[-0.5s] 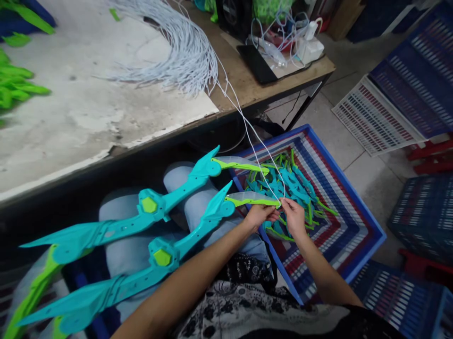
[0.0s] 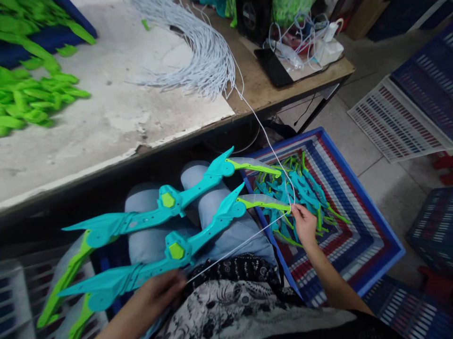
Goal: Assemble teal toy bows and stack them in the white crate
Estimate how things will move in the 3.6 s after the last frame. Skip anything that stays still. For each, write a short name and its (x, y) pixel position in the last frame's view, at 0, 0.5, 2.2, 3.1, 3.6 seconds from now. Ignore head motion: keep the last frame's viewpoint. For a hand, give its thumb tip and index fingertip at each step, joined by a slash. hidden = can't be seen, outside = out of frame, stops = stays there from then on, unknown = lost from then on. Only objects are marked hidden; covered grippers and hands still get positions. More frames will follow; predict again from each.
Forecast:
teal toy bow with green tips: (168, 201) (168, 201) (167, 200) (185, 191) (178, 192)
white bowstring: (239, 246) (220, 255) stops
white bowstring: (263, 130) (259, 127) (188, 215) (29, 277) (24, 273)
right hand: (292, 206)/(289, 205) (294, 193)/(292, 191) (268, 177)/(272, 163) (149, 212)/(133, 211) (140, 219)/(128, 214)

